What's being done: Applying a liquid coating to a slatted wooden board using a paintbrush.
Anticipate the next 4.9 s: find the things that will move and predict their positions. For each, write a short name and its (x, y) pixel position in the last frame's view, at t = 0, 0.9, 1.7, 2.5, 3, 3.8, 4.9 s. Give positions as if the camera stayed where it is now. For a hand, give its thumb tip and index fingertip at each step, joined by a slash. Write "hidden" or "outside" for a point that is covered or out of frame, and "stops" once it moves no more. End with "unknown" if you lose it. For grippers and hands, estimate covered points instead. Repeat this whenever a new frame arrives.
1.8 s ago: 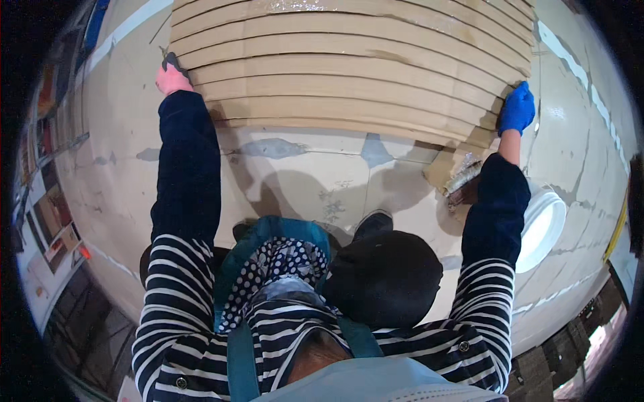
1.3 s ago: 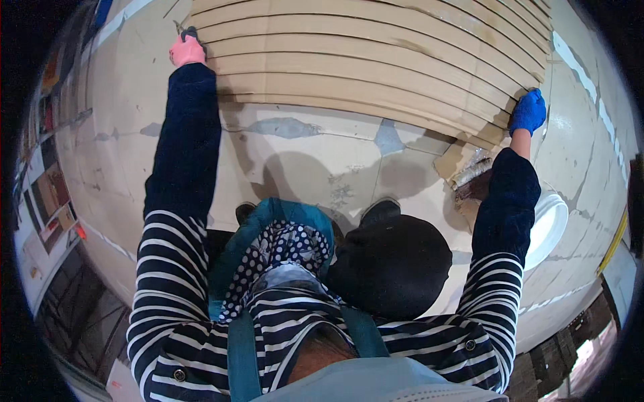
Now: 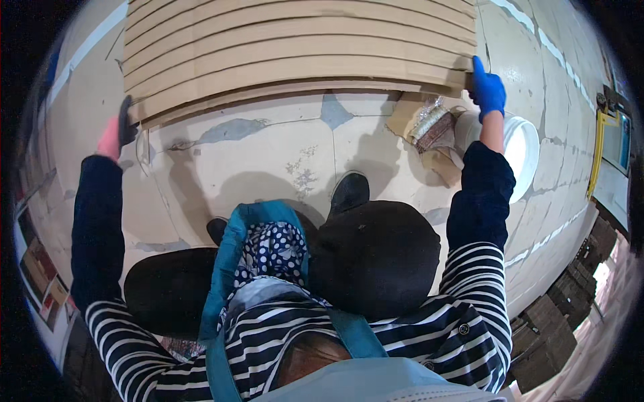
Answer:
stack of overlapping tan cardboard slats: (300, 20) (298, 41) (299, 21) (298, 2) stops
wide wooden-handled paintbrush: (441, 130) (441, 130) (441, 130) (441, 130) (438, 134) outside (401, 46)
left hand: (128, 104)/(130, 116) (128, 99)/(130, 104) (130, 86)/(134, 80) (144, 91)/(145, 91) (138, 81)/(134, 88) (139, 49)/(130, 65) (139, 49)/(127, 66)
right hand: (472, 61)/(473, 75) (475, 66)/(466, 75) (473, 51)/(477, 50) (424, 147)/(419, 147) (455, 141)/(448, 135) unknown

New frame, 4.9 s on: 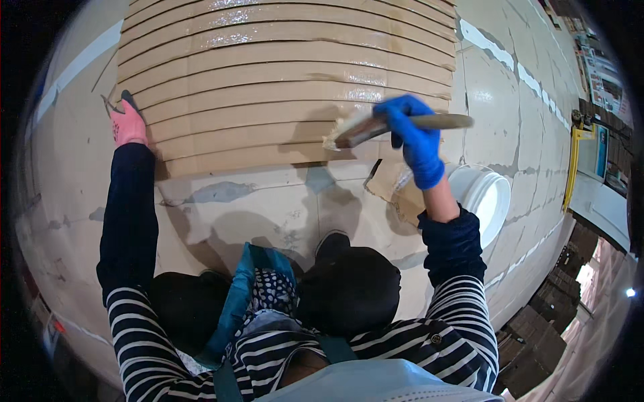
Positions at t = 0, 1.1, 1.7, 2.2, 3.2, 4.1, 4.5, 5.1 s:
wide wooden-handled paintbrush: (387, 125) hidden (395, 98) (385, 150) outside (236, 121) outside outside
right hand: (392, 114)/(388, 105) outside (402, 88)/(394, 87) (389, 139)/(381, 143) outside (240, 92)/(244, 93) outside outside

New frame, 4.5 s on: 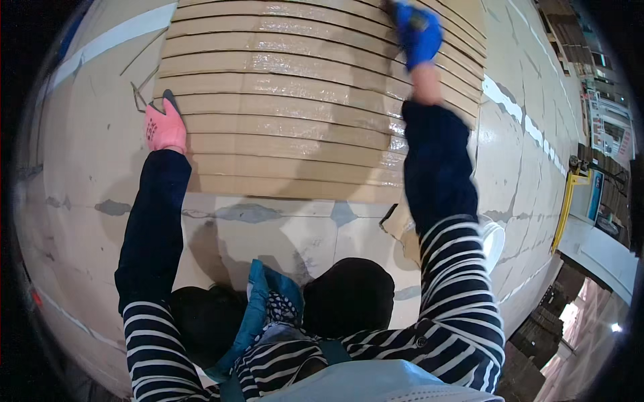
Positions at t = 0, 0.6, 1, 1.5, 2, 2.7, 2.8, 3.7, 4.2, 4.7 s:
wide wooden-handled paintbrush: (402, 16) (438, 36) (374, 173) (347, 90) (276, 49) (253, 180) (271, 153) (266, 213) (498, 282) (486, 267)
left hand: (166, 95)/(154, 105) (166, 94)/(154, 104) (166, 92)/(153, 103) (168, 93)/(156, 107) (172, 94)/(160, 109) (172, 92)/(160, 106) (173, 91)/(160, 106) (171, 93)/(155, 101) (156, 109)/(158, 111) (136, 118)/(136, 99)
right hand: (410, 10)/(408, 13) (444, 30)/(438, 32) (381, 167)/(382, 157) (362, 77)/(351, 69) (272, 46)/(280, 42) (260, 164)/(257, 161) (264, 135)/(260, 136) (266, 218)/(255, 206) (503, 284)/(505, 274) (488, 269)/(490, 267)

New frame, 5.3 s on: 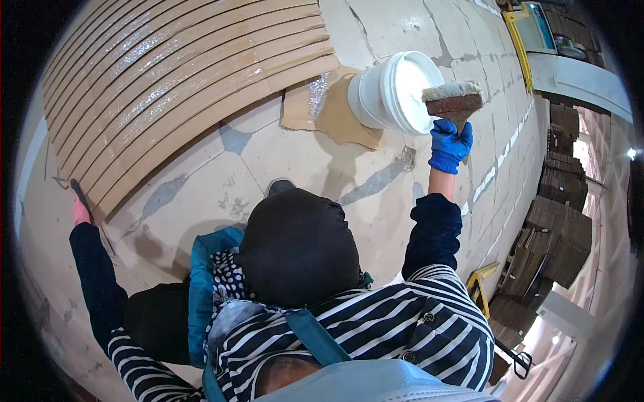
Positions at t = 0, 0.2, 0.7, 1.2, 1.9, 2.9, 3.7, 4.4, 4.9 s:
wide wooden-handled paintbrush: (455, 109) (452, 104) (304, 50) (143, 175) (137, 156) (156, 173) (256, 94) (155, 187) (147, 194)
left hand: (77, 189)/(80, 192) (81, 197)/(89, 195) (88, 195)/(84, 181) (90, 187)/(92, 189) (89, 189)/(92, 190) (91, 198)/(85, 187) (82, 193)/(88, 196) (85, 191)/(91, 197) (88, 191)/(90, 198)
right hand: (470, 126)/(464, 120) (465, 120)/(460, 109) (318, 61)/(305, 39) (143, 171)/(141, 168) (139, 159)/(135, 156) (155, 176)/(152, 171) (261, 90)/(265, 75) (153, 188)/(152, 182) (142, 196)/(139, 191)

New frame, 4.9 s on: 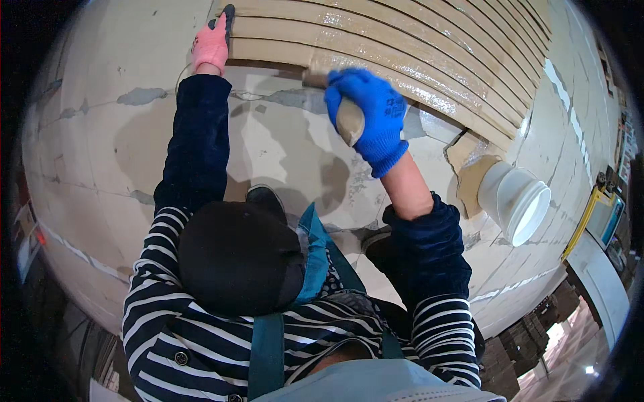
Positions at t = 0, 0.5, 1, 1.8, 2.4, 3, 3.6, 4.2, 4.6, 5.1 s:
wide wooden-handled paintbrush: (341, 94) (428, 168) (473, 135) (479, 126) (497, 87) (407, 144) (502, 65) (478, 123) (530, 33) (492, 41)
left hand: (227, 16)/(214, 26) (215, 23)/(212, 20) (201, 24)/(201, 10) (190, 26)/(188, 11) (190, 28)/(186, 11) (193, 29)/(192, 11) (194, 31)/(191, 14) (192, 33)/(190, 12) (196, 37)/(194, 18) (203, 32)/(193, 26)
right hand: (332, 90)/(334, 82) (423, 182)/(420, 167) (471, 143)/(477, 134) (479, 134)/(483, 129) (493, 94)/(496, 90) (398, 154)/(407, 133) (504, 66)/(506, 63) (482, 116)/(482, 117) (532, 38)/(530, 35) (501, 39)/(499, 41)

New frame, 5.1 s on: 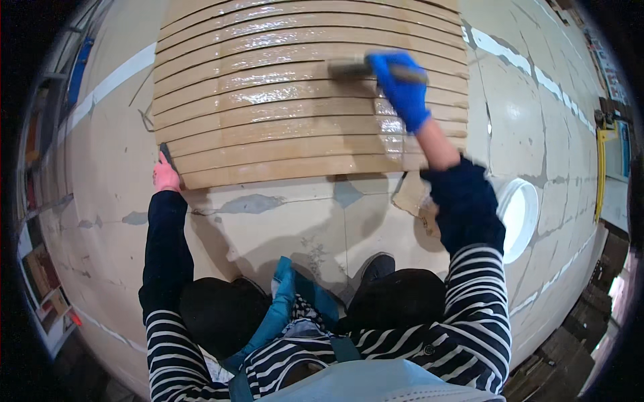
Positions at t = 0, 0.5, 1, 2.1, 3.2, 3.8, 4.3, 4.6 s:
stack of overlapping tan cardboard slats: (310, 65) (310, 65) (310, 65) (311, 90) (312, 83) (310, 76) stops
wide wooden-handled paintbrush: (371, 69) (442, 216) stops
left hand: (166, 159)/(158, 154) (163, 150)/(155, 152) (161, 163)/(162, 156) (141, 129)/(141, 121) (153, 119)/(156, 123) (153, 112)/(148, 118) (164, 116)/(157, 128) (162, 126)/(166, 126)
right hand: (378, 61)/(380, 64) (458, 212)/(452, 211) (436, 233)/(435, 227) (470, 108)/(475, 103) (475, 93)/(468, 103) (474, 91)/(478, 106) (464, 97)/(459, 109) (469, 102)/(460, 115)

